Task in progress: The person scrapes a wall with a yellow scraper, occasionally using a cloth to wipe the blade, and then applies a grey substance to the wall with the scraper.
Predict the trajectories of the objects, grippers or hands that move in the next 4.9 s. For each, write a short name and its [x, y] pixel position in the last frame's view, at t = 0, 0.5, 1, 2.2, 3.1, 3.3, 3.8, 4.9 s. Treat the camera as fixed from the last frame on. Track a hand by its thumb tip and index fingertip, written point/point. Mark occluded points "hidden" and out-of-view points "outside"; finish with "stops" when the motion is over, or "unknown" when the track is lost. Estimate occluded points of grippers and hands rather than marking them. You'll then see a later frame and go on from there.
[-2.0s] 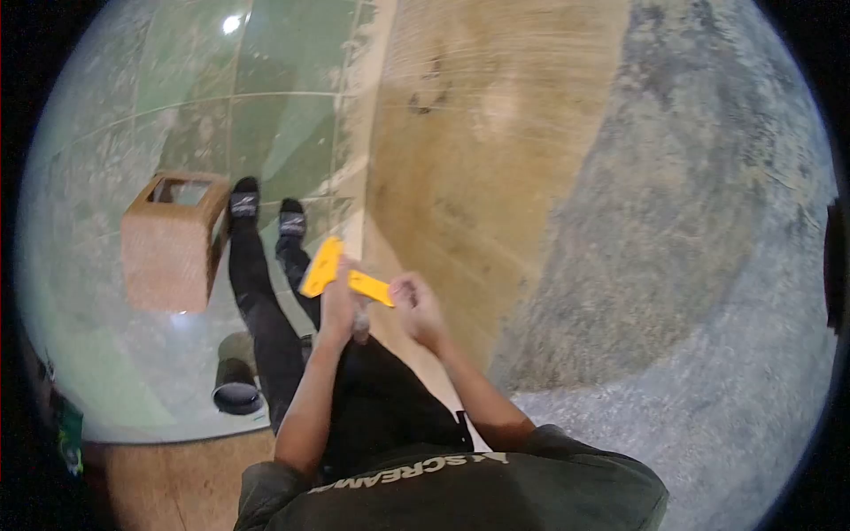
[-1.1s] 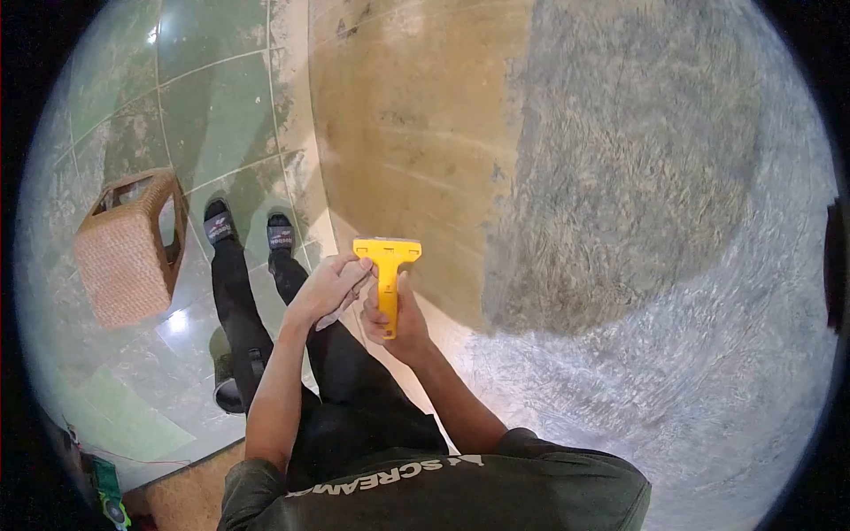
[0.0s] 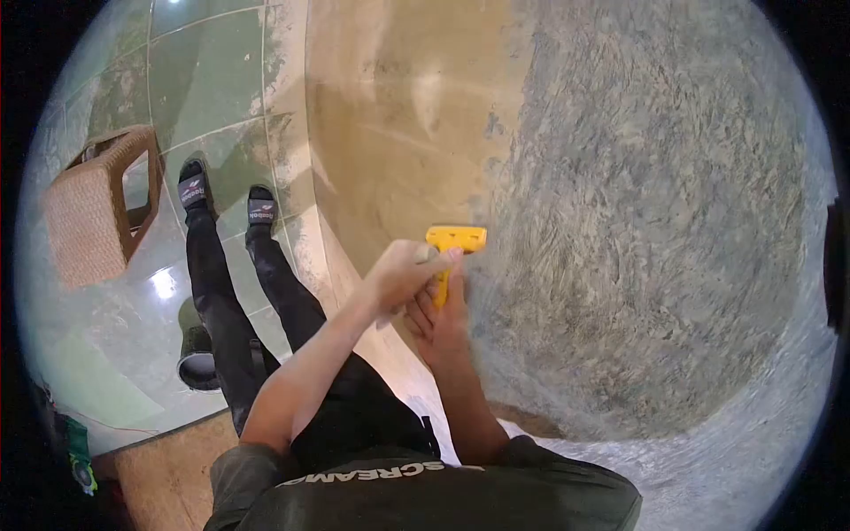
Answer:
yellow scraper: [450, 252] [444, 223] [458, 252] [433, 291] [470, 304] [485, 236] [483, 186] [472, 194]
small grey cloth: [388, 316] [376, 285] [389, 316] hidden hidden [406, 296] [397, 258] hidden
left hand: [454, 254]/[435, 273] [452, 220]/[426, 258] [468, 247]/[443, 277] [443, 293]/[417, 313] [483, 306]/[449, 318] [491, 241]/[455, 258] [486, 185]/[449, 219] [481, 193]/[447, 222]
right hand: [468, 262]/[437, 288] [455, 233]/[421, 257] [466, 265]/[439, 291] [426, 303]/[403, 309] [486, 322]/[447, 322] [497, 252]/[451, 260] [499, 203]/[458, 210] [478, 226]/[440, 209]

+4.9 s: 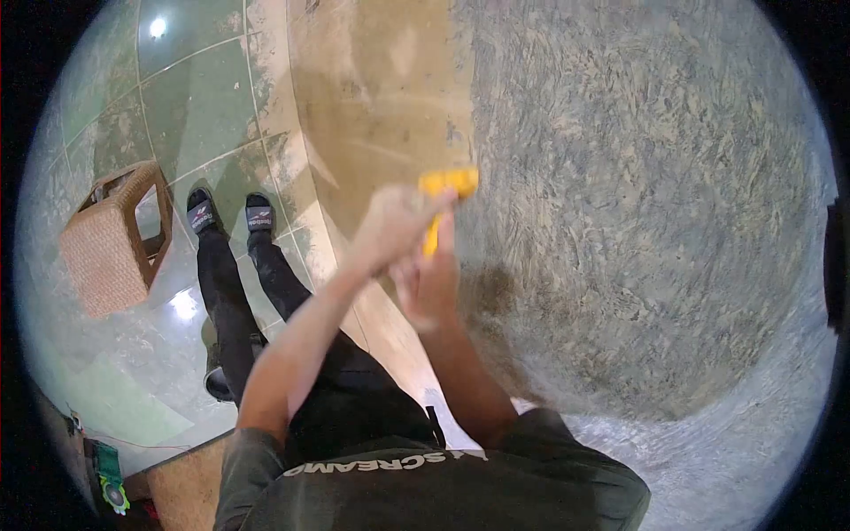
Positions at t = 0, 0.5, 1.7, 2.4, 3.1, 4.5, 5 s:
yellow scraper: [442, 198] [450, 248] [501, 206] [505, 231] [504, 225] [447, 184] [432, 121]
left hand: [448, 196]/[424, 225] [455, 244]/[424, 260] [507, 215]/[475, 251] [515, 239]/[472, 269] [512, 224]/[469, 254] [450, 185]/[428, 218] [445, 139]/[413, 162]
right hand: [450, 227]/[416, 215] [454, 260]/[446, 244] [508, 239]/[462, 248] [484, 283]/[462, 275] [510, 245]/[467, 246] [432, 207]/[432, 186] [444, 140]/[401, 144]

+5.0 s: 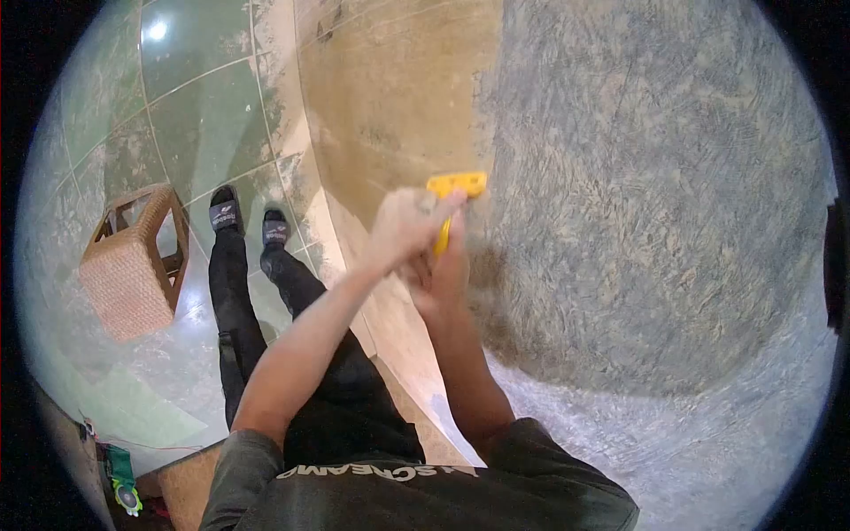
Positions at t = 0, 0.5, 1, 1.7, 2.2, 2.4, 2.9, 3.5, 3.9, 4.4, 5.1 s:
yellow scraper: [453, 199] [445, 191] [447, 236] [440, 160] [441, 167] [445, 196] [458, 205] [450, 173] [453, 160] [459, 166] [452, 149]
left hand: [464, 218]/[435, 230] [453, 193]/[423, 221] [456, 218]/[428, 243] [447, 168]/[417, 200] [450, 166]/[422, 197] [455, 191]/[425, 212] [466, 206]/[440, 221] [455, 180]/[426, 200] [459, 166]/[429, 199] [465, 167]/[439, 198] [463, 159]/[432, 191]
right hand: [463, 219]/[427, 224] [456, 204]/[422, 213] [458, 234]/[426, 233] [451, 190]/[418, 184] [445, 180]/[414, 179] [458, 195]/[424, 201] [466, 211]/[430, 216] [458, 192]/[423, 195] [463, 182]/[424, 185] [466, 183]/[430, 185] [458, 173]/[426, 168]

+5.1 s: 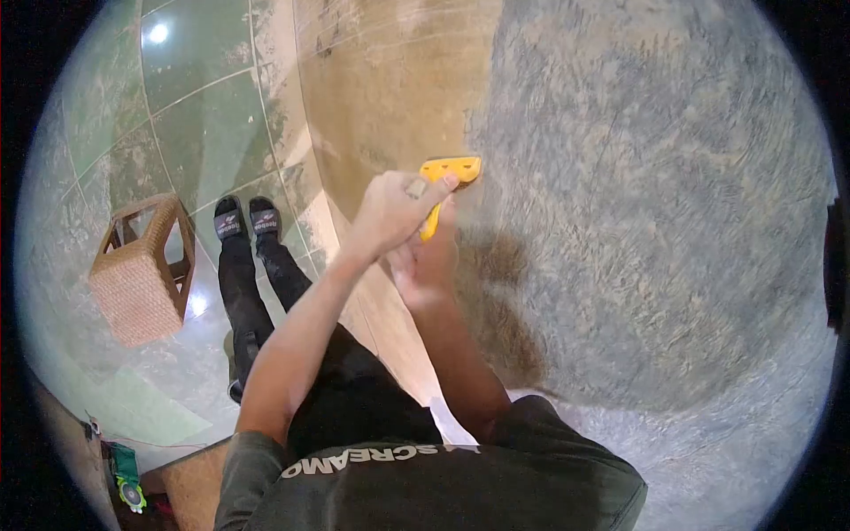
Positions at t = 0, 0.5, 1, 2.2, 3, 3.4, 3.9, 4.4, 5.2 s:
yellow scraper: [444, 183] [448, 202] [451, 231] [436, 124] [432, 289] [418, 268] [426, 287] [434, 277] [421, 281]
small grey cloth: hidden hidden hidden [376, 209] hidden hidden hidden [394, 326] [385, 324]
left hand: [454, 195]/[426, 222] [457, 197]/[429, 221] [458, 222]/[426, 239] [441, 134]/[420, 165] [432, 283]/[421, 295] [418, 253]/[395, 266] [430, 292]/[413, 302] [436, 278]/[423, 302] [421, 281]/[415, 295]
right hand: [449, 206]/[419, 201] [460, 208]/[424, 217] [458, 227]/[423, 241] [446, 147]/[415, 161] [439, 288]/[413, 303] [426, 273]/[394, 287] [434, 290]/[414, 309] [445, 288]/[420, 301] [425, 293]/[410, 314]

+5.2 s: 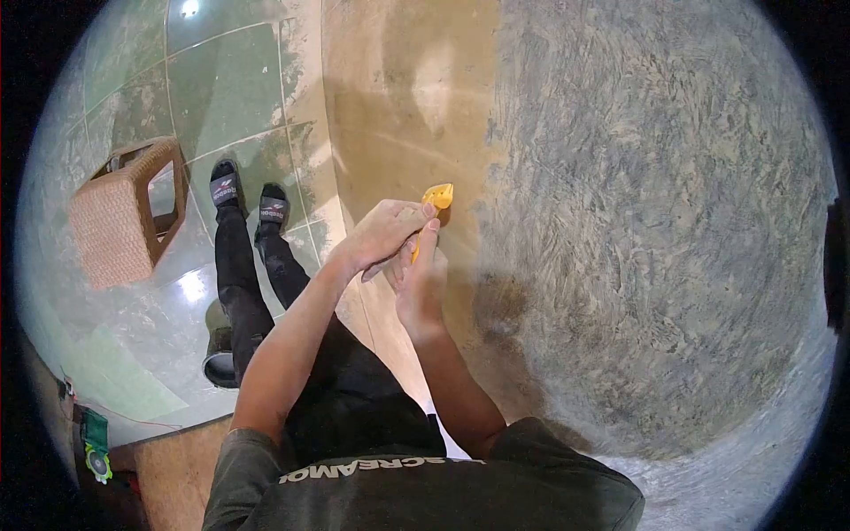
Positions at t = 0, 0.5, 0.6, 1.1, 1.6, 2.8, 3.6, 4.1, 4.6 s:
yellow scraper: [432, 210] [438, 251] [440, 287] [444, 266] [442, 262] [448, 285] [451, 292] [450, 263] [446, 210]
small grey cloth: [377, 268] [378, 293] [378, 325] [394, 324] [379, 317] [395, 343] [400, 346] [400, 322] [395, 281]
left hand: [432, 209]/[422, 234] [434, 247]/[425, 267] [437, 286]/[425, 301] [447, 254]/[433, 284] [447, 254]/[426, 287] [455, 284]/[435, 294] [453, 292]/[444, 295] [457, 255]/[440, 274] [454, 219]/[437, 251]
right hand: [437, 224]/[413, 253] [442, 264]/[413, 289] [444, 296]/[417, 319] [454, 266]/[428, 291] [448, 266]/[417, 289] [460, 280]/[427, 287] [467, 282]/[439, 298] [460, 261]/[439, 285] [456, 228]/[434, 247]

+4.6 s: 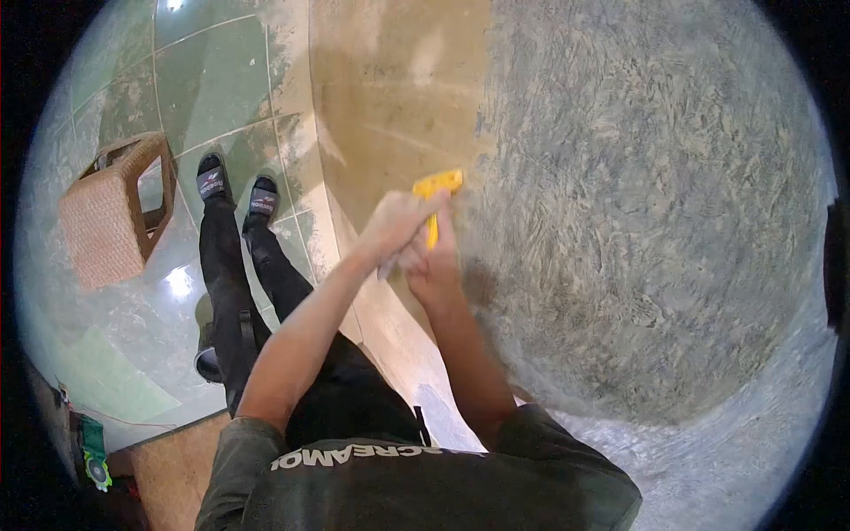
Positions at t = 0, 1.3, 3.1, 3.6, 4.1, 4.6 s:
yellow scraper: [436, 198] [437, 219] [461, 116] [458, 30] [452, 132] [453, 230]
small grey cloth: [388, 267] [386, 281] [394, 196] [374, 105] [382, 206] [390, 289]
left hand: [443, 206]/[427, 237] [446, 225]/[421, 240] [474, 126]/[443, 152] [471, 22]/[442, 70] [463, 129]/[432, 163] [455, 228]/[434, 248]
right hand: [445, 215]/[425, 233] [451, 217]/[424, 225] [476, 127]/[440, 116] [476, 47]/[443, 66] [464, 148]/[433, 165] [463, 239]/[425, 233]

